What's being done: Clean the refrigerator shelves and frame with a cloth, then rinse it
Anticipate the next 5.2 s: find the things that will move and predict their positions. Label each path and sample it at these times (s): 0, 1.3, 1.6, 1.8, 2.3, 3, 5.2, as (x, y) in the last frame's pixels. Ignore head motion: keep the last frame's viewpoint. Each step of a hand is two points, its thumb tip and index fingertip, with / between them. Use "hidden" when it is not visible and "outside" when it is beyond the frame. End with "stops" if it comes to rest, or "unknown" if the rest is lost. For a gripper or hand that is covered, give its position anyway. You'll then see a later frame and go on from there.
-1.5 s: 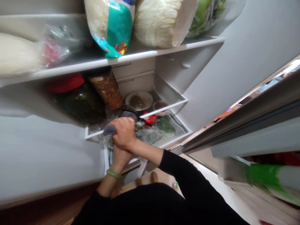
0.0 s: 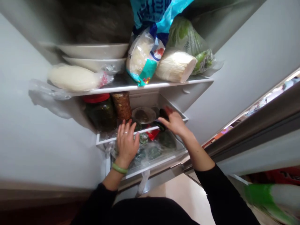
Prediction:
gray and green cleaning cloth: (163, 117) hidden (132, 102) (135, 104) (151, 108) (177, 115) (147, 152)
blue and clear food packet: (148, 43) (148, 43) (148, 43) (148, 43) (148, 43) (148, 43) outside
left hand: (138, 133)/(136, 124) (139, 135)/(137, 125) (139, 135)/(137, 125) (140, 135)/(136, 123) (138, 141)/(123, 121) (141, 138)/(133, 123) (143, 138)/(135, 124)

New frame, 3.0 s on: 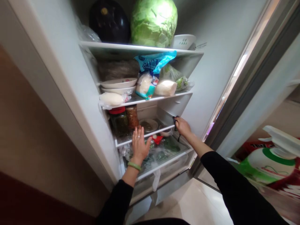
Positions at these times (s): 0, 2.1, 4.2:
gray and green cleaning cloth: (175, 121) (155, 155) (155, 155)
blue and clear food packet: (150, 74) (184, 65) (143, 105)
left hand: (150, 137)/(143, 128) (152, 138)/(144, 128) (144, 127)/(142, 125)
right hand: (176, 122)/(174, 120) (199, 66)/(193, 62) unknown

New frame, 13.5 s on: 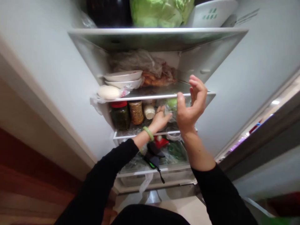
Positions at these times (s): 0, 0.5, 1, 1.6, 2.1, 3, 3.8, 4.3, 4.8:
clear bag of green vegetables: (172, 108) (169, 113) stops
empty white floral plate: (123, 76) (123, 76) (124, 75) (144, 71) (162, 133) (193, 172) (180, 168) (176, 171) (165, 177)
white plate of shredded vegetables: (124, 84) (124, 84) (122, 85) (139, 88) (134, 154) (148, 141) (148, 139) (158, 149) (162, 153)
left hand: (172, 113)/(167, 107) (118, 110)/(117, 101) (115, 107)/(117, 100) (117, 99)/(120, 90) (134, 140)/(140, 128) (137, 152)/(135, 138) (136, 147)/(136, 136) (144, 153)/(145, 143) (150, 153)/(151, 148)
right hand: (181, 94)/(188, 76) (135, 68)/(135, 77) (137, 77)/(134, 78) (160, 81)/(158, 77) (178, 146)/(177, 143) (199, 171)/(193, 170) (192, 167)/(191, 165) (180, 157)/(177, 155) (178, 153)/(174, 152)

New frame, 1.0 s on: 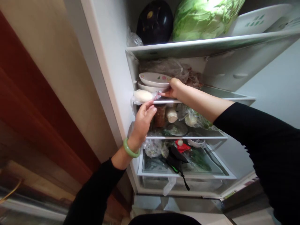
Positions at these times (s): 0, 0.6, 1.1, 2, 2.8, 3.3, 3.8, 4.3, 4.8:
empty white floral plate: (156, 79) (181, 76) (197, 134) (229, 181) (210, 174) (207, 176) (193, 182) (198, 186) (184, 171)
white plate of shredded vegetables: (154, 88) (175, 91) (174, 150) (176, 142) (176, 140) (186, 151) (190, 156) (195, 160) (186, 161)
left hand: (155, 107)/(154, 101) (158, 100)/(157, 93) (173, 138)/(174, 128) (167, 152)/(162, 138) (165, 146)/(163, 136) (174, 153)/(172, 144) (179, 154)/(178, 150) (179, 157)/(178, 156) (169, 153)/(174, 154)
right hand: (166, 81)/(163, 82) (195, 85)/(191, 81) (216, 149)/(214, 146) (236, 180)/(228, 179) (226, 176)/(223, 173) (212, 163)/(206, 161) (208, 159)/(201, 157) (216, 163)/(207, 160) (200, 155)/(192, 156)

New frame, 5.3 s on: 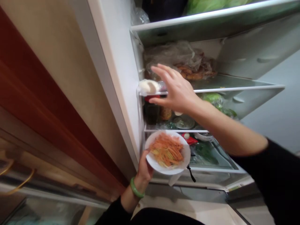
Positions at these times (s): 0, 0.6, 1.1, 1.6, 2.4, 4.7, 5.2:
white plate of shredded vegetables: (167, 152) (164, 160) (166, 164) (166, 161) (189, 150) hidden hidden
white bun in plastic bag: (149, 87) (169, 87) (169, 123) (165, 123) (169, 123) hidden hidden
left hand: (151, 147)/(156, 144) (148, 153)/(154, 150) (150, 155)/(155, 152) (150, 154)/(155, 152) (168, 137)/(178, 138) unknown
right hand: (152, 99)/(152, 70) (164, 100)/(158, 81) (166, 130)/(168, 116) (163, 131)/(165, 117) (204, 154)/(199, 149) unknown

